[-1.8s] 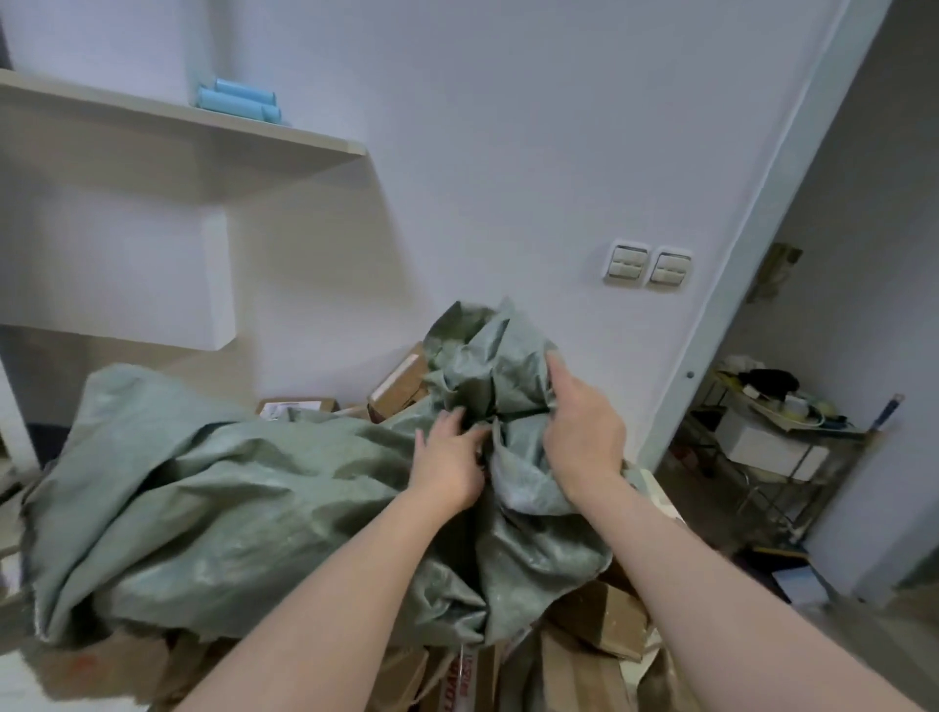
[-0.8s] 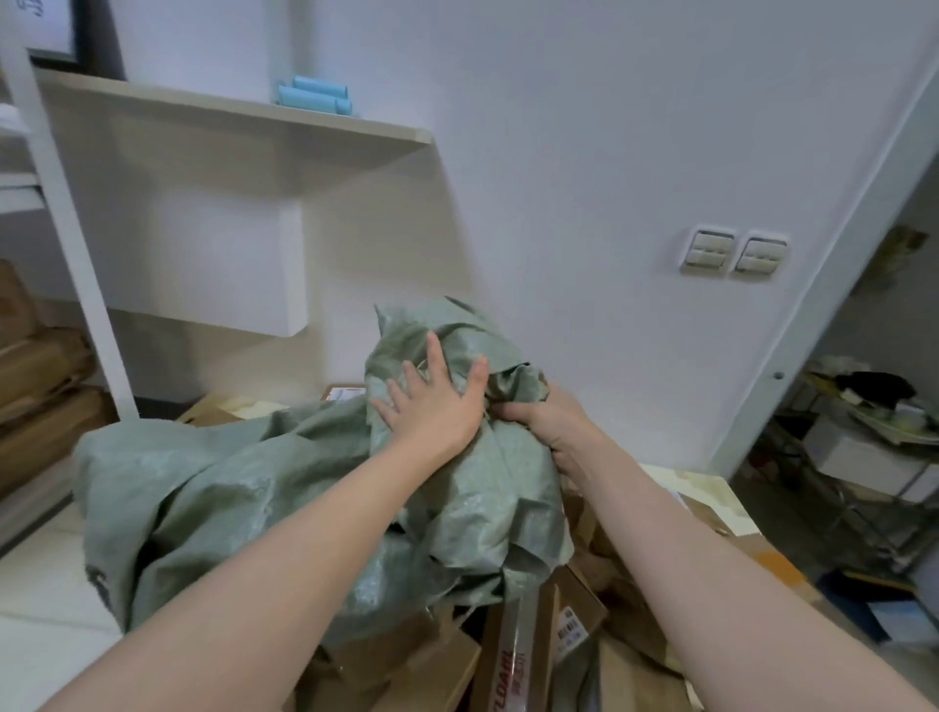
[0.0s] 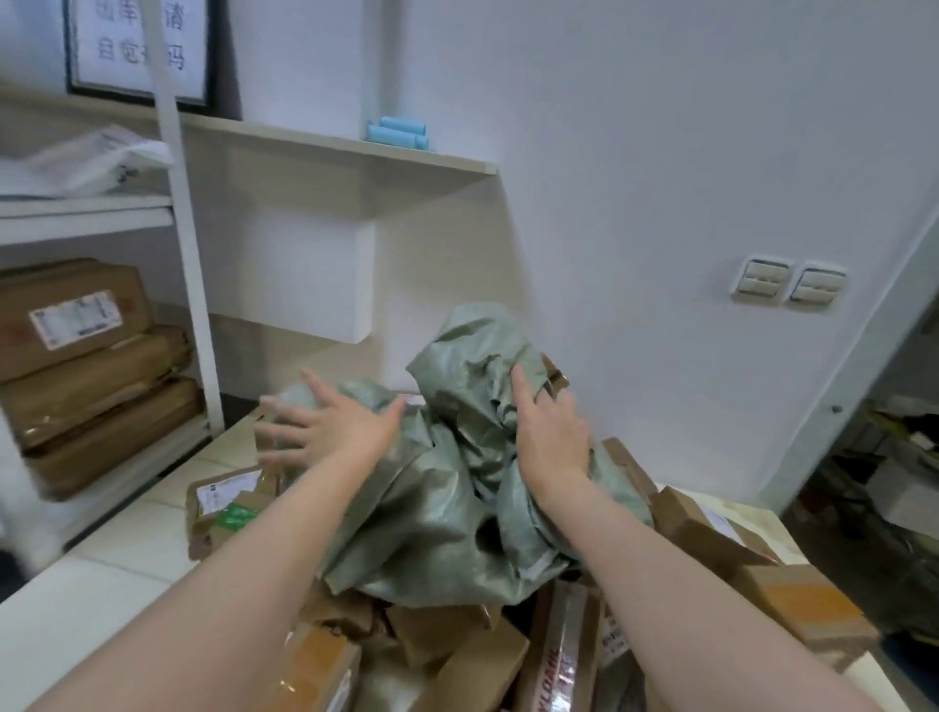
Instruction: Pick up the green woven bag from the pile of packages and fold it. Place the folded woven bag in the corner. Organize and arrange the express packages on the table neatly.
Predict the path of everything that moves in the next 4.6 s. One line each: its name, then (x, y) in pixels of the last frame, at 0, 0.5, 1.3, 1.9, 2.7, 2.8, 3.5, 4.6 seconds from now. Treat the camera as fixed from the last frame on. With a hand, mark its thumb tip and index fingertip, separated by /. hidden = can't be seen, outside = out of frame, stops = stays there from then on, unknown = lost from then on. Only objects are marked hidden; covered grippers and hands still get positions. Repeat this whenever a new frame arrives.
green woven bag: (448, 470) (400, 487) (459, 385) (289, 328) (280, 412) (278, 409) (256, 414) (277, 386)
bulky taped box with long shipping label: hidden hidden hidden hidden hidden hidden (416, 478) (388, 503)
left hand: (402, 396)/(295, 369) (381, 407)/(290, 415) (412, 318)/(404, 303) (208, 268)/(213, 251) (248, 369)/(229, 371) (245, 356)/(230, 351) (263, 380)/(260, 371) (458, 508)/(466, 478)
right hand: (544, 421)/(526, 355) (361, 480)/(375, 407) (479, 356)/(488, 361) (259, 306)/(293, 310) (238, 376)/(282, 360) (244, 374)/(284, 358) (282, 421)/(296, 402) (576, 488)/(565, 442)

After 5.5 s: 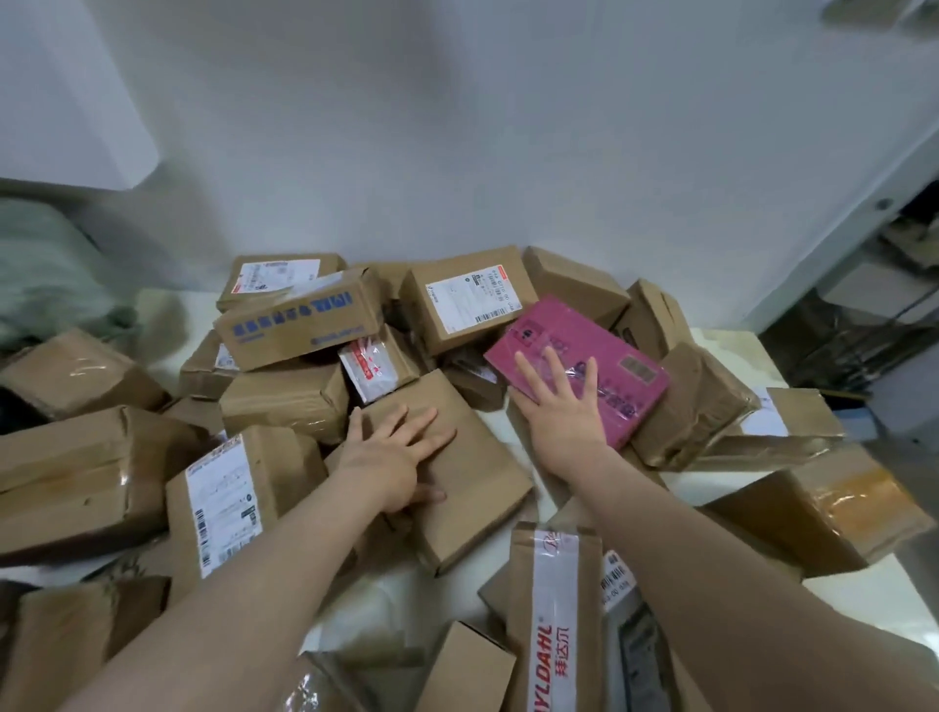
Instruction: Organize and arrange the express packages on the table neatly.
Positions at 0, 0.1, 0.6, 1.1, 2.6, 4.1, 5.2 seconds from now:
pink printed box: (577, 367) (584, 365) (568, 393) (568, 393) (579, 395) (608, 440) (592, 421)
small box marked 2280: (693, 407) (693, 407) (693, 407) (693, 407) (693, 407) (698, 422) (709, 426)
brown box with red-cornered label: (469, 298) (469, 298) (469, 298) (469, 298) (459, 306) (444, 306) (444, 306)
large plain cardboard box: (448, 467) (438, 469) (404, 485) (412, 489) stops
box with red-lettered AYLDAHL tape: (555, 620) (555, 620) (555, 620) (594, 638) (650, 631) stops
bulky taped box with long shipping label: (238, 499) (238, 499) (238, 499) (189, 535) (229, 516) (229, 516) hidden
left hand: (446, 488)/(452, 422) (434, 492)/(441, 424) (392, 546)/(403, 454) (335, 663)/(372, 546) (467, 374)/(453, 289) (695, 403)/(686, 333) (780, 459)/(756, 370)
right hand: (533, 419)/(507, 379) (538, 409)/(511, 373) (466, 533)/(462, 465) (578, 607)/(549, 528) (485, 383)/(485, 306) (767, 408)/(761, 376) (830, 461)/(825, 410)

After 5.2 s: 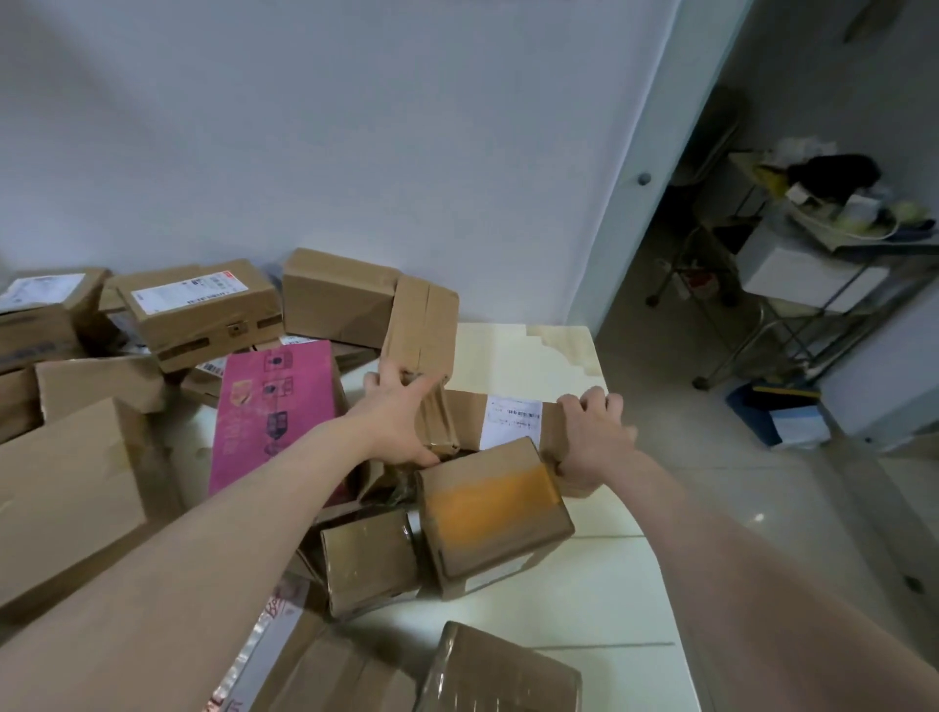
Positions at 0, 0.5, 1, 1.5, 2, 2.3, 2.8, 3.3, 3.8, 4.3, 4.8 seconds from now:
tall narrow box with wraparound white label: (506, 426) (595, 433) (580, 364) (583, 336) (578, 326) (578, 326) (579, 327) (583, 335) stops
small box marked 2280: (425, 426) (495, 416) (530, 314) (521, 350) stops
worn box with crumpled corners: (420, 330) (420, 330) (420, 330) (420, 330) (421, 323) (434, 313) (446, 345) stops
box with orange patch, marked 14-76: (491, 514) (491, 514) (491, 514) (491, 514) (491, 514) (491, 514) (491, 514) (491, 514) (541, 521) (509, 493) (570, 467)
left hand: (441, 459)/(442, 363) (526, 454)/(513, 335) (555, 363)/(482, 292) (520, 394)/(510, 353) (451, 373)/(403, 327) (444, 333)/(393, 317) (418, 351)/(403, 367) (458, 393)/(444, 397) (503, 410)/(505, 463) (496, 492)/(482, 483) (523, 454)/(490, 406)
right hand: (554, 461)/(566, 405) (580, 466)/(640, 431) (573, 385)/(611, 366) (578, 366)/(610, 345) (558, 366)/(556, 345) (504, 370)/(502, 352) (550, 379)/(573, 355) (570, 401)/(572, 417) (595, 463)/(593, 461) (570, 504)/(599, 499) (613, 480)/(637, 459)

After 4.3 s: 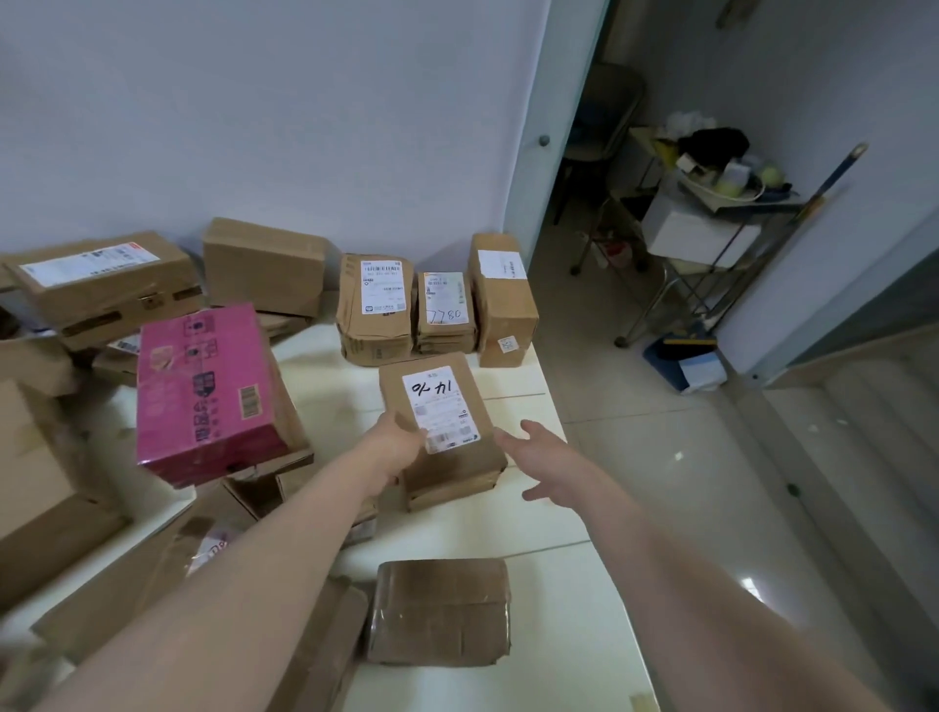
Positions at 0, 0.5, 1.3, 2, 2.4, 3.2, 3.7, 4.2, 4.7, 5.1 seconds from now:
pink printed box: (213, 393) (213, 393) (308, 317) (375, 363) (399, 414) (430, 389) stops
box with orange patch, marked 14-76: (442, 426) (496, 401) (503, 395) stops
flat box wrapped in glossy tape: (440, 611) (440, 611) (440, 611) (440, 611) (440, 611) (440, 611) (501, 545) (521, 527) (546, 538) (548, 544)
small taped cube-like box: (345, 506) (345, 506) (345, 506) (345, 506) (345, 506) (345, 506) (334, 524) (378, 550) (433, 534) (446, 547)
left hand: (428, 422)/(416, 419) (449, 386)/(418, 349) (259, 326)/(302, 332) (330, 415)/(340, 381) (385, 375)/(387, 399) (405, 448)/(370, 420) (391, 502)/(356, 449) (424, 552)/(412, 511) (397, 510)/(402, 530) (422, 520)/(409, 534)
right hand: (493, 424)/(521, 423) (531, 404)/(551, 385) (381, 336)/(392, 352) (409, 368)/(427, 337) (421, 402)/(428, 374) (452, 522)/(454, 471) (506, 552)/(546, 493) (529, 564)/(554, 523) (512, 586)/(586, 538) (518, 588)/(588, 543)

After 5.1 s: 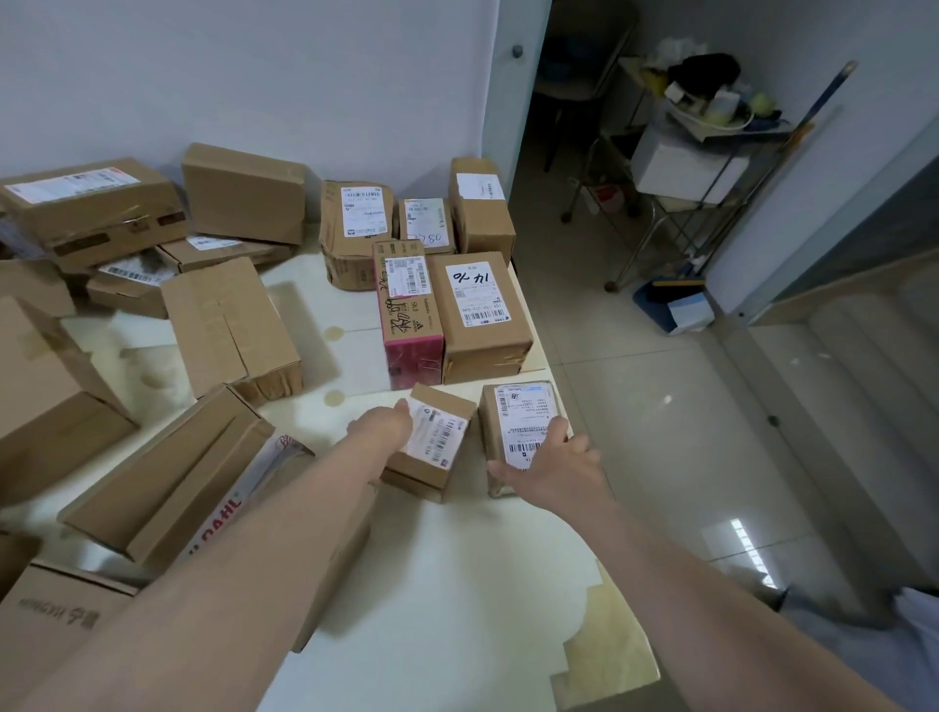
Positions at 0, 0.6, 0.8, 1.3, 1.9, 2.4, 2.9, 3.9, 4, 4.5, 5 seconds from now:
flat box wrapped in glossy tape: (522, 433) (521, 412) (530, 404) stops
small taped cube-like box: (430, 439) (457, 427) (449, 414) stops
long box with seam and large label: (230, 330) (230, 330) (230, 330) (253, 332) (281, 318) (343, 318) (337, 323) stops
brown box with blue-marked label: (245, 194) (245, 194) (245, 194) (245, 194) (245, 194) (245, 194) (245, 194) (223, 207) (223, 205) (211, 218) (281, 225)
thin flat mailer box: (223, 251) (223, 251) (223, 251) (223, 251) (223, 251) (223, 251) (223, 251) (180, 294) (168, 290) (116, 278) (116, 278)
left hand: (405, 410)/(395, 427) (426, 405)/(415, 387) (373, 352)/(344, 324) (167, 332)/(145, 322) (206, 288)/(243, 314) (318, 328)/(311, 311) (251, 273)/(216, 248) (195, 313)/(176, 308) (168, 258)/(166, 272) (227, 220)/(159, 220) (264, 243)/(261, 227)
right hand: (492, 461)/(557, 426) (534, 402)/(551, 393) (478, 330)/(476, 324) (264, 330)/(301, 323) (241, 316)/(254, 321) (351, 328)/(374, 300) (305, 256)/(302, 236) (233, 247)/(260, 199) (220, 254)/(256, 203) (249, 240)/(239, 237) (311, 231)/(326, 229)

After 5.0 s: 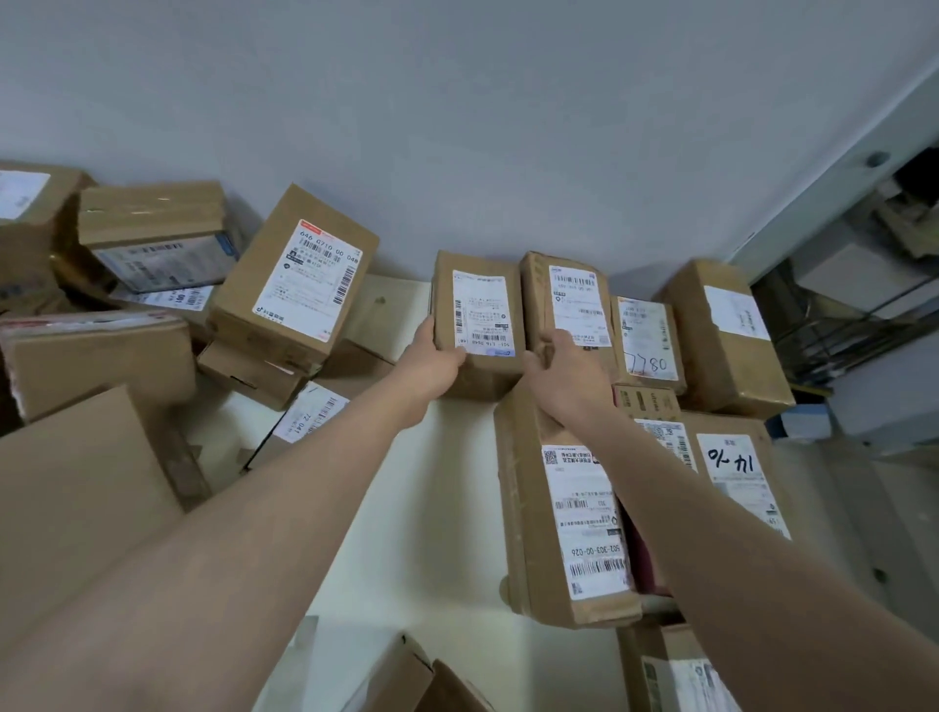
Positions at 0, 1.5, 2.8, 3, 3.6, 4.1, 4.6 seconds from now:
brown box with red-cornered label: (296, 279) (368, 298) (376, 320) stops
thin flat mailer box: (315, 411) (315, 411) (423, 496) (440, 513) (452, 485) (444, 484) (461, 501)
small box with barcode label: (252, 370) (263, 324) (320, 468) (355, 511) (349, 490) (346, 479) (370, 501)
left hand: (461, 350)/(453, 319) (281, 378)/(238, 306) (326, 471)/(278, 431) (349, 514)/(312, 471) (341, 510)/(313, 462) (336, 502)/(299, 464) (377, 518)/(322, 454)
right hand: (530, 351)/(539, 341) (420, 352)/(397, 306) (399, 476)/(448, 455) (394, 549)/(445, 507) (423, 549)/(467, 472) (436, 546)/(437, 477) (449, 545)/(448, 522)

